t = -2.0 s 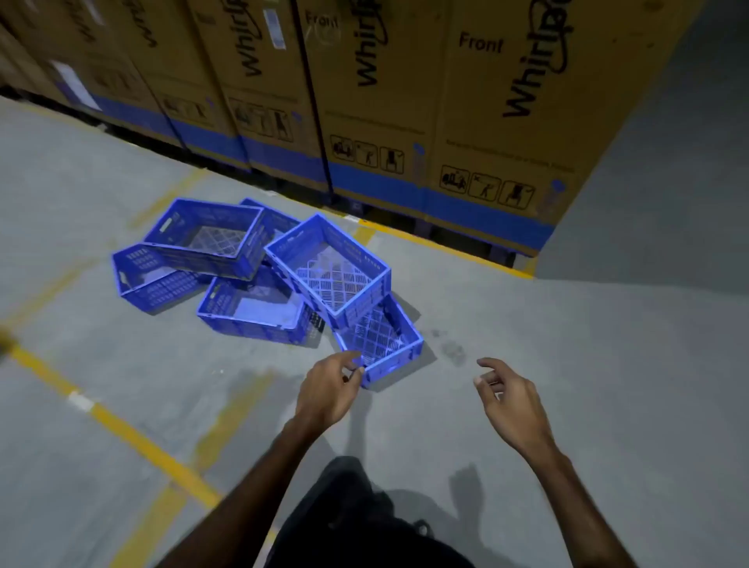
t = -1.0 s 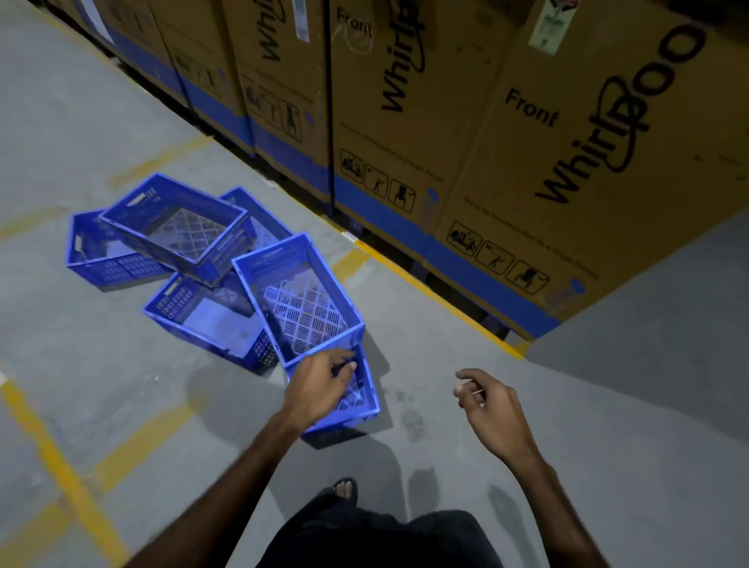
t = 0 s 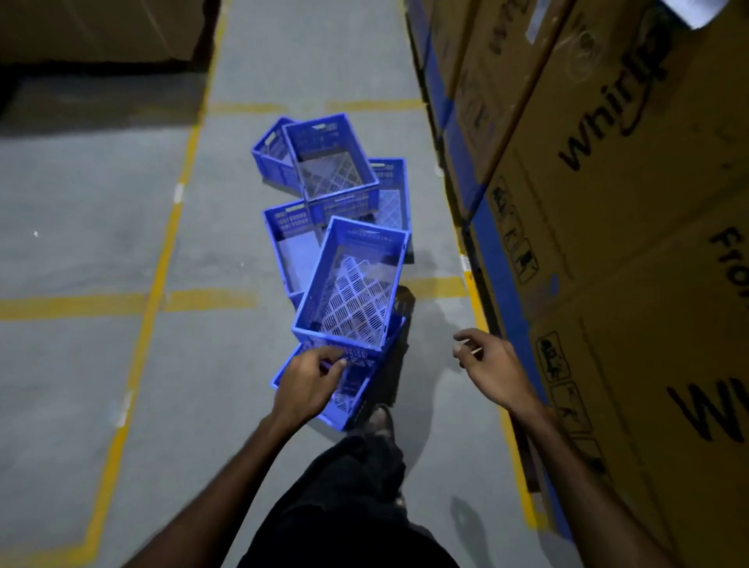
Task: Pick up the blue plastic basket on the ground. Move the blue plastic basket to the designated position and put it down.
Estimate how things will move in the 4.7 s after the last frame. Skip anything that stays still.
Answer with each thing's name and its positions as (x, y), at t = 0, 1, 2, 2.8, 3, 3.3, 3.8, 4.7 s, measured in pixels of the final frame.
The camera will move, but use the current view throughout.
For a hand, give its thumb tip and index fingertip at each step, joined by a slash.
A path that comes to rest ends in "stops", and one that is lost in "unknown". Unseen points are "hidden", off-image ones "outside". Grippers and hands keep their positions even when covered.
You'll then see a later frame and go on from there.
blue plastic basket: (352, 288) (352, 288) (358, 290) (311, 211) (288, 187) (261, 209) (178, 297) outside
left hand: (343, 359)/(342, 362) (327, 316)/(329, 316) (329, 330)/(340, 340) (226, 260)/(244, 269) (175, 235)/(194, 249) (112, 283)/(138, 293) (13, 474)/(53, 468) outside
right hand: (458, 347)/(454, 341) (392, 227)/(395, 230) (372, 230)/(376, 230) (364, 149)/(371, 158) (365, 114)/(364, 127) (346, 115)/(342, 124) (235, 161)/(230, 160) outside

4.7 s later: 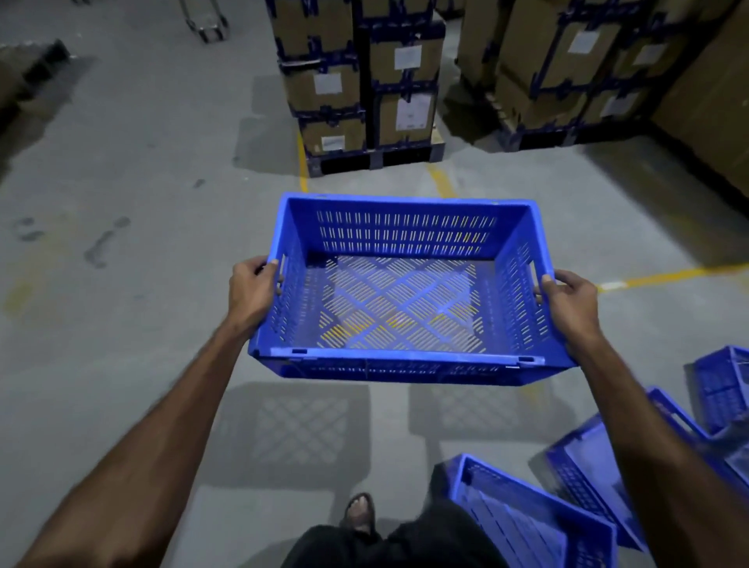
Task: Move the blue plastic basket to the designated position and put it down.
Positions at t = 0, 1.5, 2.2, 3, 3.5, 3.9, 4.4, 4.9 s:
blue plastic basket: (407, 289) (403, 64) (409, 45) (385, 104) (382, 155) (382, 163) stops
left hand: (273, 264)/(282, 276) (334, 81)/(337, 92) (346, 73)/(348, 84) (340, 122)/(342, 126) (344, 163)/(346, 167) (345, 170)/(347, 176) stops
right hand: (545, 277)/(541, 275) (479, 80)/(480, 82) (459, 66)/(459, 66) (428, 114)/(428, 115) (418, 156)/(418, 157) (417, 163)/(418, 164) stops

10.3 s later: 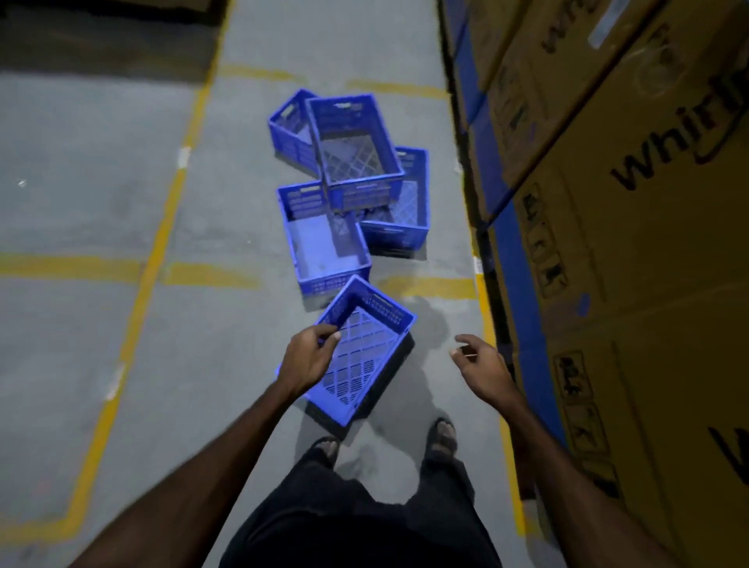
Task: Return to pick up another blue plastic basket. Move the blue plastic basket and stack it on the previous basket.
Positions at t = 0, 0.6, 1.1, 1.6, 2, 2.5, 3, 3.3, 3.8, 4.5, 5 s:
blue plastic basket: (351, 349) (351, 349) (351, 349) (352, 349) (347, 339) (301, 300) (258, 335) (205, 353) (105, 345) outside outside
left hand: (337, 332)/(339, 337) (322, 367)/(318, 370) (311, 378)/(308, 381) (319, 388)/(308, 392) (300, 384)/(295, 388) (190, 376)/(177, 371) (62, 482)/(63, 469) outside outside outside outside
right hand: (452, 351)/(454, 342) (426, 300)/(424, 293) (386, 302)/(386, 296) (384, 300)/(386, 300) (383, 286)/(383, 289) (380, 220)/(382, 232) (363, 230)/(372, 247) (309, 238)/(318, 255) (191, 222)/(200, 238) outside outside

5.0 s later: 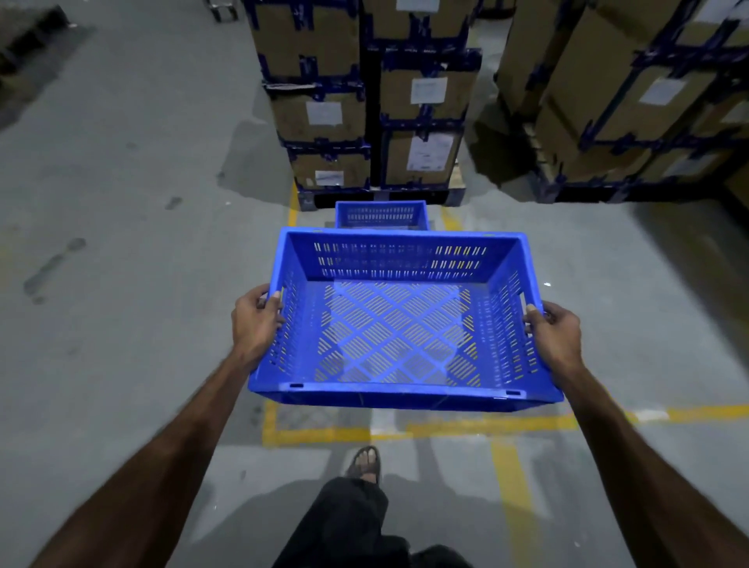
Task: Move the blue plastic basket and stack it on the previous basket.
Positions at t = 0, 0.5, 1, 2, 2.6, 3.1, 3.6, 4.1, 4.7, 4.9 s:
blue plastic basket: (401, 320) (416, 221) (419, 170) (379, 205) (376, 209) (380, 210) (382, 210) stops
left hand: (274, 295)/(280, 287) (314, 205)/(319, 201) (338, 161)/(338, 163) (329, 197)/(330, 199) (330, 194)/(331, 197) (343, 222)/(336, 220) (343, 218)/(340, 221) (349, 220)/(347, 222) stops
right hand: (532, 309)/(523, 311) (514, 213)/(508, 217) (494, 166)/(490, 167) (429, 195)/(428, 198) (424, 199)/(423, 203) (412, 222)/(415, 222) (415, 221)/(418, 220) stops

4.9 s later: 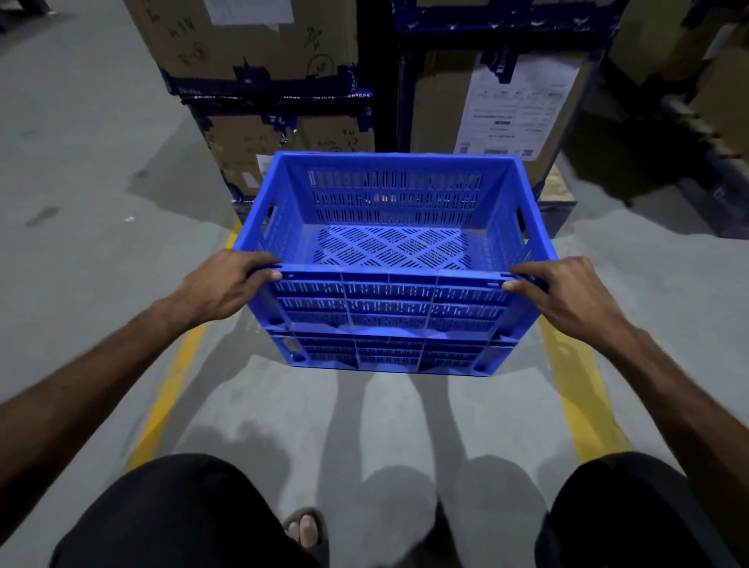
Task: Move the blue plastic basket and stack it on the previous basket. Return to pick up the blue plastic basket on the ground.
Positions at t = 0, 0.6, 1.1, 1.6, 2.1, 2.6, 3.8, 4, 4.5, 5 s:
left hand: (278, 265)/(281, 272) (279, 267)/(282, 270) (281, 267)/(284, 269) (290, 260)/(287, 257) (294, 202)/(289, 191) (285, 219)/(272, 222) (255, 178)/(227, 189) (119, 233)/(112, 242) unknown
right hand: (507, 278)/(511, 271) (511, 281)/(513, 273) (512, 280)/(515, 272) (510, 257)/(517, 255) (506, 220)/(525, 227) (511, 225)/(532, 242) (564, 211)/(614, 205) outside unknown

